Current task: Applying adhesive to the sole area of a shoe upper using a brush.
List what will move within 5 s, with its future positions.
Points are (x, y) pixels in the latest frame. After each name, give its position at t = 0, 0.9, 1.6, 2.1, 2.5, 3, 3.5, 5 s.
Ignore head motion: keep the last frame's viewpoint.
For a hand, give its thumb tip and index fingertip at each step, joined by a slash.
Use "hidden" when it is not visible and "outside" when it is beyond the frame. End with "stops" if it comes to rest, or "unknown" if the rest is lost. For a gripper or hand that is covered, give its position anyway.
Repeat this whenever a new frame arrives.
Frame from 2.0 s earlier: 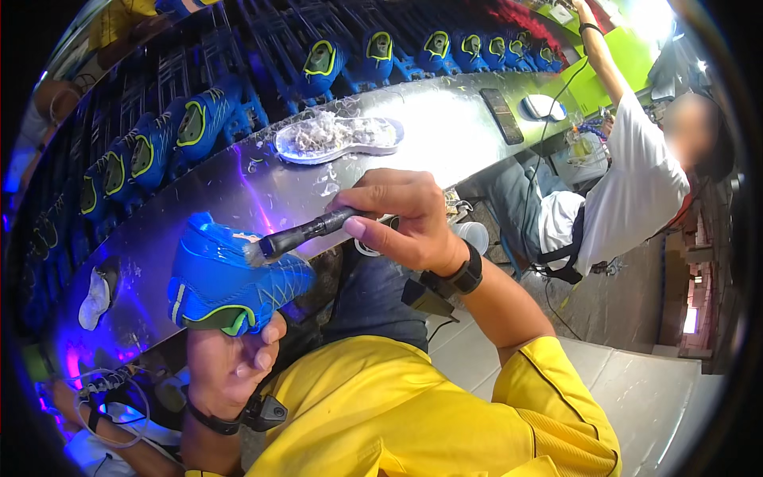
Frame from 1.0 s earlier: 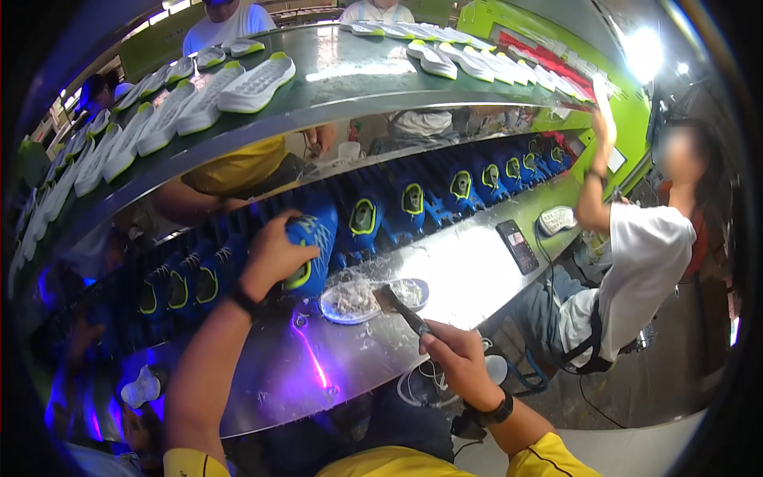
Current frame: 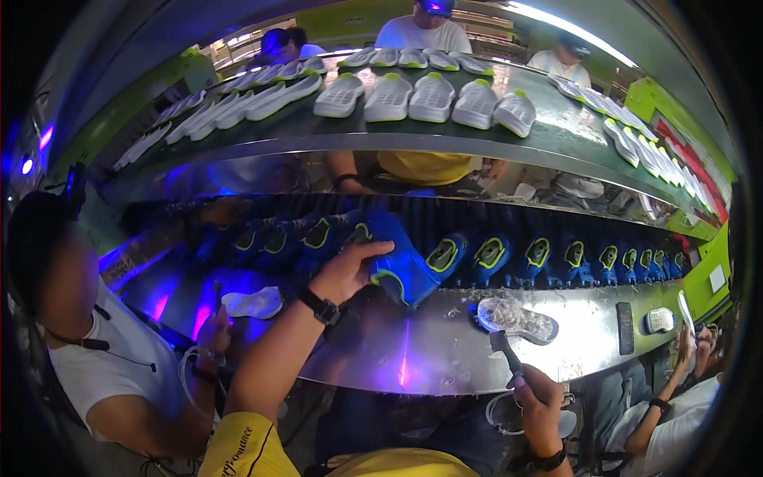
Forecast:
black adhesive brush: (509, 355) (432, 351) (426, 387) (454, 389) (459, 358) (460, 321) (440, 347) (448, 378)
blue shoe upper: (397, 260) (381, 376) (386, 377) (411, 365) (421, 345) (415, 296) (392, 305) (402, 344)
left hand: (389, 242)/(399, 235) (397, 385)/(394, 360) (402, 385)/(400, 362) (425, 369)/(424, 341) (417, 355)/(427, 319) (426, 323)/(428, 280) (397, 333)/(391, 279) (400, 345)/(397, 303)
right hand: (516, 382)/(516, 371) (443, 365)/(442, 368) (442, 400)/(437, 398) (470, 403)/(469, 392) (479, 371)/(485, 358) (475, 335)/(474, 325) (451, 359)/(453, 352) (470, 388)/(469, 381)

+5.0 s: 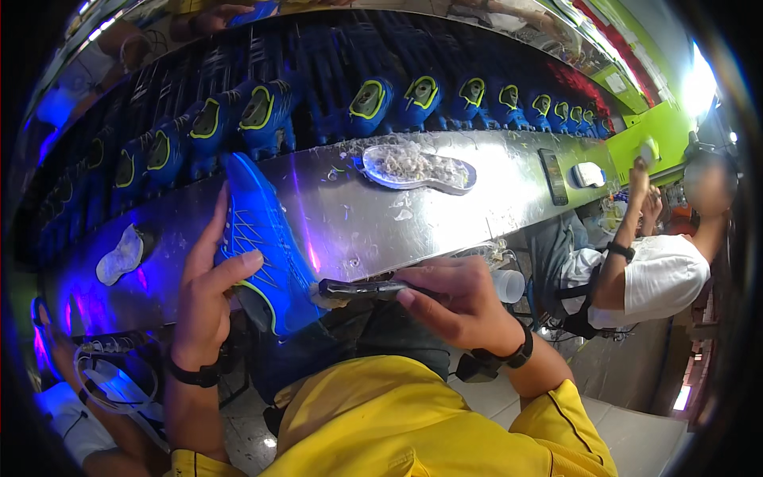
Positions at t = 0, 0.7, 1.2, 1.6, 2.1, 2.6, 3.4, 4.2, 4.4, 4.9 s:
black adhesive brush: (360, 287) (368, 246) (387, 243) (400, 241) (472, 172) (489, 171) (449, 223) (292, 237) (279, 244) (284, 287)
blue shoe upper: (265, 250) (281, 274) (294, 277) (302, 285) (397, 116) (381, 58) (371, 69) stops
blue shoe upper: (209, 122) (209, 122) (209, 122) (209, 122) (209, 122) (209, 122) (225, 140) (247, 296) (251, 301) (250, 302)
left hand: (255, 257)/(238, 185) (239, 245)/(279, 259) (274, 279)/(314, 295) (266, 272)/(323, 284) (353, 113)/(356, 102) (380, 68)/(372, 47) (193, 118)/(201, 100) (252, 308)/(214, 273) (254, 307)/(218, 281) (257, 308)/(223, 286)
right hand: (405, 296)/(398, 283) (431, 254)/(422, 224) (436, 249)/(420, 224) (439, 248)/(427, 234) (500, 194)/(485, 190) (513, 193)/(498, 205) (475, 260)/(464, 252) (316, 254)/(318, 263) (303, 258)/(306, 260) (312, 297)/(310, 306)

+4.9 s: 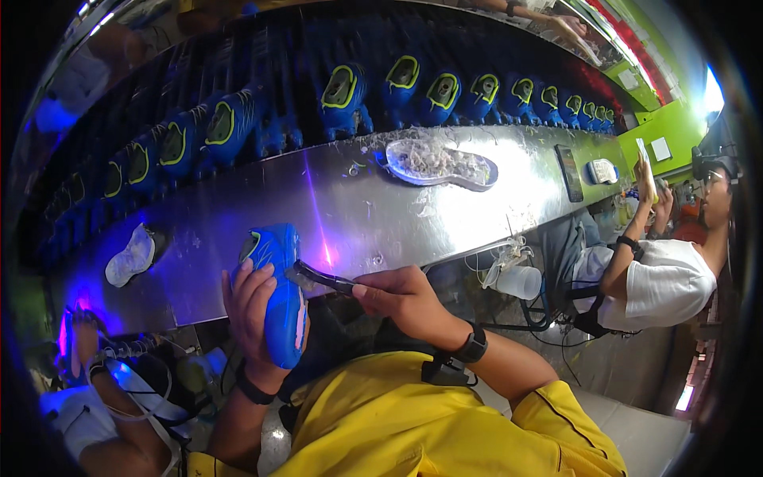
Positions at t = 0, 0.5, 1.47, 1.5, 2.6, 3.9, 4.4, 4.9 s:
black adhesive brush: (327, 280) (356, 306) (336, 217) (334, 217) (364, 288) (426, 271) (446, 252) (451, 257)
blue shoe upper: (281, 293) (291, 277) (274, 200) (271, 198) (295, 296) (319, 277) (331, 279) (349, 283)
left hand: (300, 301)/(272, 281) (318, 292)/(293, 255) (290, 236)/(273, 169) (289, 235)/(272, 169) (297, 327)/(260, 238) (303, 263)/(331, 264) (331, 277)/(372, 289) (357, 285)/(401, 300)
right hand: (355, 290)/(351, 298) (383, 321)/(376, 307) (363, 235)/(356, 215) (359, 236)/(353, 216) (401, 307)/(395, 288) (479, 279)/(476, 257) (492, 259)/(484, 230) (482, 264)/(476, 244)

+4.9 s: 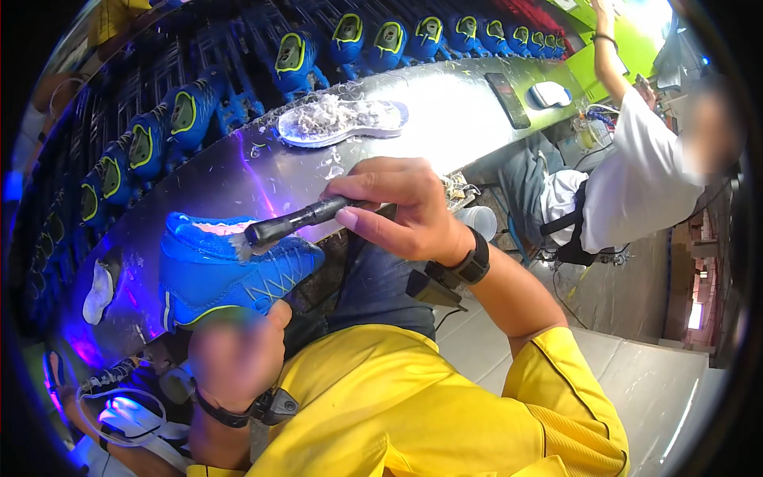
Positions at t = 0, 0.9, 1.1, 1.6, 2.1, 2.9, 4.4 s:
black adhesive brush: (298, 219) (353, 137) (415, 81) (420, 102) (366, 153) (224, 222) (237, 261)
blue shoe upper: (232, 272) (243, 126) (249, 37) stops
blue shoe upper: (145, 144) (145, 144) (145, 144) (145, 144) (157, 134) (213, 290) (228, 253)
left hand: (222, 274)/(267, 281) (207, 119)/(239, 100) (253, 37)/(234, 16) (222, 36)/(215, 15) (127, 112)/(120, 99) (190, 301)/(146, 276) (197, 267)/(154, 215)
right hand: (345, 218)/(332, 195) (395, 148)/(386, 144) (447, 102)/(431, 107) (456, 127)/(438, 125) (403, 187)/(393, 179) (246, 232)/(255, 235) (277, 277)/(270, 253)

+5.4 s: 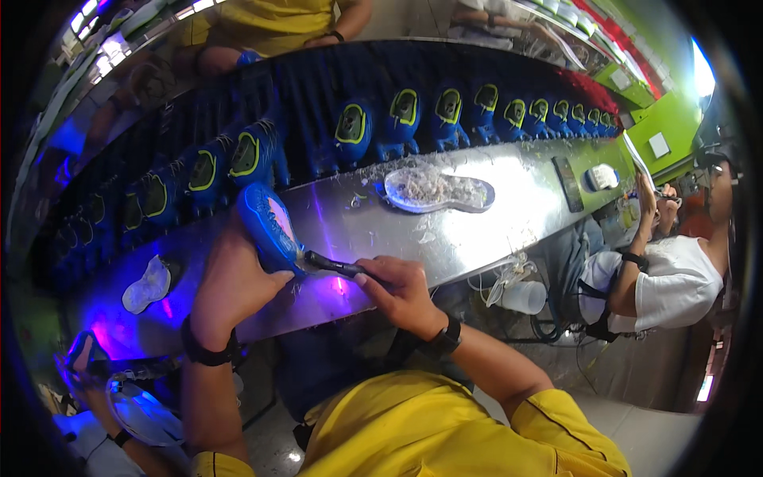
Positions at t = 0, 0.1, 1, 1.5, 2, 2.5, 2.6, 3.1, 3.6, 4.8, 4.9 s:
black adhesive brush: (336, 267) (338, 271) (381, 287) (395, 333) (418, 306) (427, 279) (430, 278) (447, 282) (454, 275) (511, 203) (513, 203)
blue shoe upper: (269, 230) (267, 233) (328, 332) (309, 303) (324, 303) (332, 300) (336, 301) (343, 303) (357, 312) (387, 143) (384, 120)
left hand: (286, 273)/(267, 209) (283, 276)/(251, 207) (334, 359)/(304, 279) (300, 320)/(279, 254) (293, 278)/(310, 269) (303, 294)/(343, 301) (309, 297)/(350, 305) (318, 303)/(340, 295) (352, 311)/(386, 324) (395, 139)/(372, 106) (393, 112)/(363, 73)
right hand: (359, 279)/(356, 265) (361, 284)/(361, 271) (414, 306)/(412, 289) (433, 341)/(425, 326) (470, 310)/(462, 289) (472, 282)/(468, 259) (475, 280)/(468, 258) (492, 285)/(490, 263) (494, 279)/(486, 256) (541, 222)/(514, 223) (547, 218)/(516, 217)

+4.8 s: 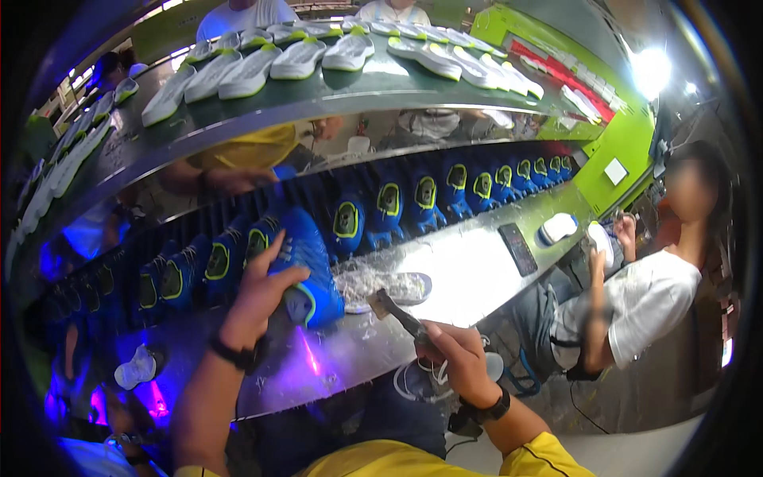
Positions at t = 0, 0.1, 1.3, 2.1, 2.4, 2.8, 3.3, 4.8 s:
black adhesive brush: (403, 316) (406, 315) (379, 367) (290, 367) (277, 378) (284, 407) (300, 420) (277, 380)
blue shoe upper: (305, 268) (305, 244) (316, 228) stops
blue shoe upper: (222, 260) (222, 260) (212, 282) (255, 402) (257, 408) (258, 406) (265, 393) (215, 334)
left hand: (302, 272)/(290, 237) (306, 241)/(283, 204) (182, 288)/(186, 275) (258, 415)/(233, 395) (261, 416)/(237, 402) (263, 416)/(240, 402) (273, 407)/(249, 382) (221, 373)/(188, 321)
right hand: (431, 330)/(410, 331) (438, 325)/(413, 325) (399, 387)/(388, 378) (308, 381)/(310, 378) (295, 387)/(299, 388) (305, 415)/(304, 417) (323, 430)/(317, 419) (291, 392)/(293, 380)

